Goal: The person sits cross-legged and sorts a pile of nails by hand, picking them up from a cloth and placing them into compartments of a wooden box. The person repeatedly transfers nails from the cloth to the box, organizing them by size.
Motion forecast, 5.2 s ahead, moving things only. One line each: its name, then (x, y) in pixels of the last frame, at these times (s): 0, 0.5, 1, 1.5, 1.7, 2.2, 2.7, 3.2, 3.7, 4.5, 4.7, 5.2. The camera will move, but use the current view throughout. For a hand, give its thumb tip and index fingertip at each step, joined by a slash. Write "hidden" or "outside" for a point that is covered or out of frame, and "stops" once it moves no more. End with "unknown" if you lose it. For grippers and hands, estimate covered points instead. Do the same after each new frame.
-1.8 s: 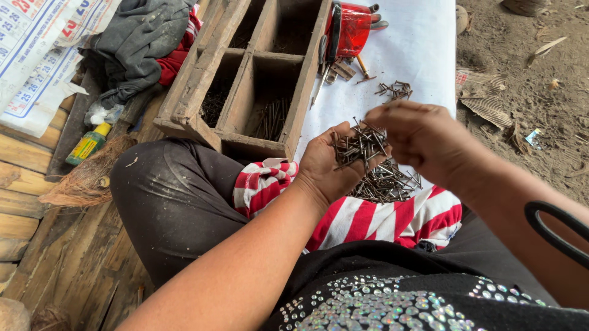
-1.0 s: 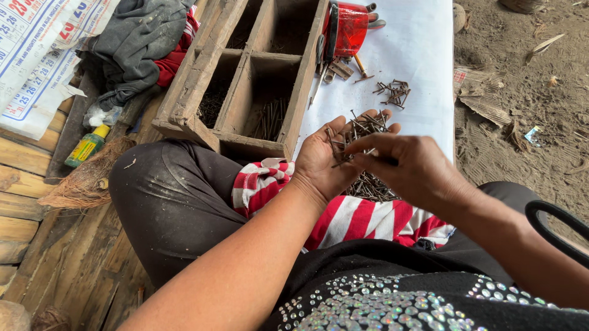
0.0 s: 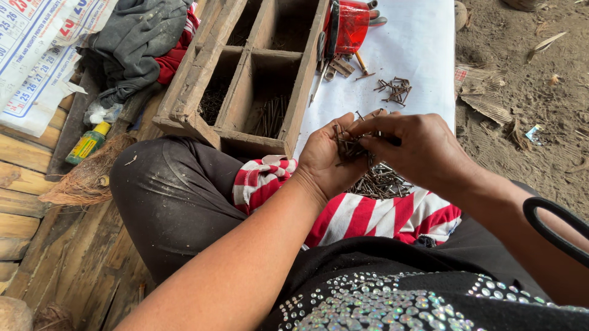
first handful of nails: (352, 145) (360, 150) (367, 142) (351, 153) (348, 147) (357, 139) (357, 141) (368, 133) (365, 134) (344, 136) (340, 135) (360, 137)
left hand: (350, 117)/(374, 116) (351, 119)/(373, 120) (349, 120)/(379, 116) (351, 123)/(374, 126) (344, 122)/(378, 120) (342, 116)/(378, 110) (343, 115)/(383, 107) (346, 108)/(396, 107) (346, 108)/(394, 103) (347, 117)/(375, 122) (348, 113)/(366, 125) (344, 106)/(382, 103)
right hand: (363, 142)/(354, 127) (375, 134)/(368, 133) (403, 99)/(413, 124) (365, 151)/(360, 142) (361, 153)/(345, 136) (375, 158)/(370, 148) (381, 154)/(376, 142) (354, 173)/(342, 158) (378, 157)/(372, 145) (344, 161)/(341, 152) (344, 165)/(343, 158) (393, 111)/(392, 120)

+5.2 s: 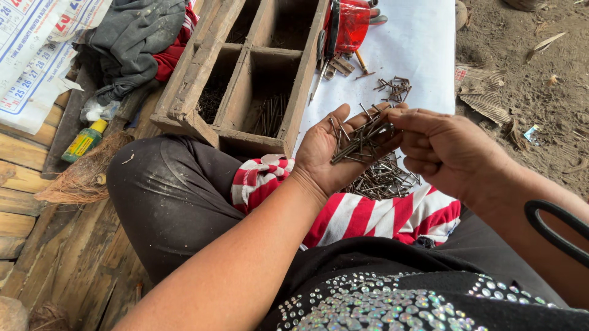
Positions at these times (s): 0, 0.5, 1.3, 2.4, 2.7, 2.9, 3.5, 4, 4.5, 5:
first handful of nails: (362, 137) (366, 138) (358, 151) (353, 136) (355, 135) (353, 135) (345, 133) (350, 134) (359, 132) (356, 141)
small bunch of picked nails: hidden (436, 135) hidden (426, 124) (417, 141) (424, 104) (401, 85) stops
small silver metal fitting: hidden (382, 132) hidden hidden (364, 130) (363, 131) hidden hidden hidden hidden
left hand: (346, 106)/(384, 103) (347, 109)/(390, 107) (351, 114)/(382, 121) (334, 110)/(372, 105) (337, 108)/(374, 104) (335, 109)/(370, 107) (327, 109)/(361, 107) (340, 100)/(378, 99) (351, 94)/(392, 97) (354, 99)/(389, 102)
right hand: (395, 111)/(395, 120) (431, 113)/(427, 124) (380, 139)/(372, 132) (431, 115)/(423, 114) (413, 124)/(408, 129) (422, 85)/(415, 91) (425, 48)/(416, 51) (377, 132)/(368, 117) (364, 161)/(368, 136) (377, 134)/(375, 127)

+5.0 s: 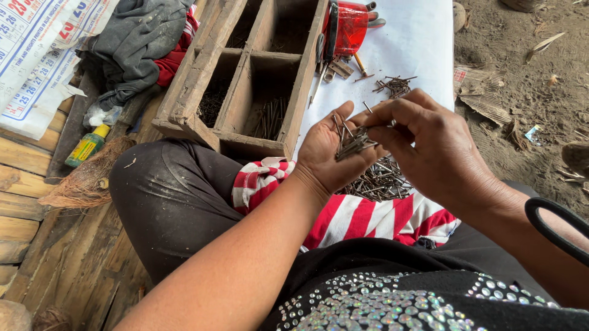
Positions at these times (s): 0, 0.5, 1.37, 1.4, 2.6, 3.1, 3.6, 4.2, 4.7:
first handful of nails: (353, 142) (368, 137) (358, 141) (357, 142) (367, 142) (340, 143) (338, 150) (335, 147) (353, 139)
small silver metal fitting: hidden (392, 122) hidden hidden (397, 108) (420, 129) hidden hidden hidden
left hand: (350, 100)/(385, 103) (354, 103)/(398, 103) (349, 105)/(393, 103) (349, 106)/(392, 103) (353, 110)/(397, 111) (322, 122)/(357, 114) (323, 130)/(355, 126) (321, 126)/(354, 120) (342, 101)/(374, 108)
right hand: (373, 134)/(371, 128) (404, 114)/(401, 107) (385, 146)/(380, 136) (384, 147)/(379, 137) (404, 116)/(404, 108) (429, 126)/(422, 121) (369, 111)/(367, 118) (369, 115)/(369, 110) (385, 135)/(363, 140)

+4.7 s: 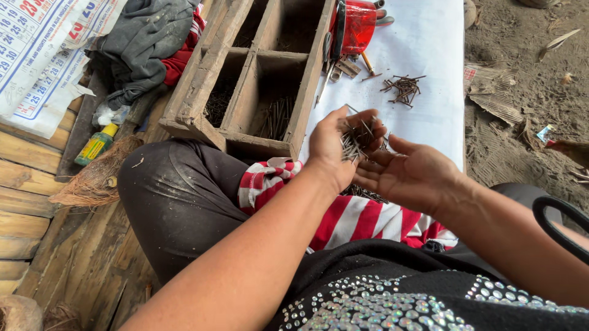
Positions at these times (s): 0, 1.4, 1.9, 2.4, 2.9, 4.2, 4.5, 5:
first handful of nails: (355, 141) (401, 132) (397, 136) (395, 141) (379, 132) hidden hidden hidden
left hand: (344, 102)/(377, 109) (421, 141)/(398, 103) (385, 123)/(386, 113) (390, 109)/(390, 108) (350, 115)/(349, 116) outside outside outside
right hand: (388, 137)/(365, 141) (404, 120)/(387, 118) (408, 124)/(394, 114) (407, 125)/(392, 116) (387, 105)/(363, 107) outside outside outside

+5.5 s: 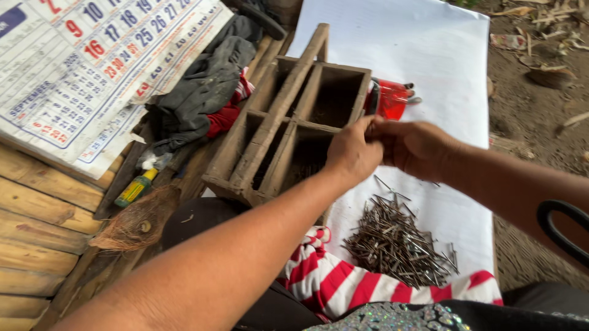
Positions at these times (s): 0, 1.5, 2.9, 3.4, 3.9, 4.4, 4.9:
second handful of nails: hidden hidden (404, 229) (427, 220) (432, 219) (401, 213) (408, 217)
left hand: (379, 142)/(380, 122) (383, 268)/(379, 239) (371, 222)/(375, 210) (373, 211)/(375, 201) (379, 192)/(379, 191) (391, 184)/(433, 195) (399, 189)/(434, 192)
right hand: (378, 119)/(366, 128) (405, 281)/(404, 226) (410, 244)/(398, 223) (422, 229)/(418, 213) (432, 220)/(423, 213) (417, 209)/(405, 204) (440, 196)/(426, 186)

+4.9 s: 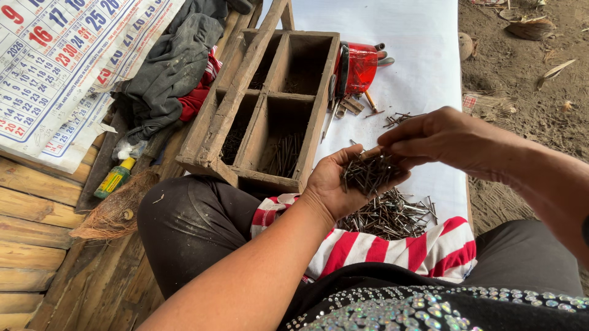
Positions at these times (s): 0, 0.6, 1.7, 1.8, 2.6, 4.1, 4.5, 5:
left hand: (360, 147)/(391, 144) (353, 143)/(385, 134) (361, 151)/(384, 154) (363, 152)/(382, 156) (361, 148)/(391, 141) (367, 154)/(390, 153) (361, 150)/(395, 148) (357, 144)/(390, 143)
right hand: (393, 145)/(383, 140) (399, 168)/(398, 162) (381, 184)/(376, 168) (380, 185)/(375, 170) (414, 148)/(405, 150) (370, 174)/(365, 162) (424, 120)/(424, 127) (412, 161)/(410, 166)

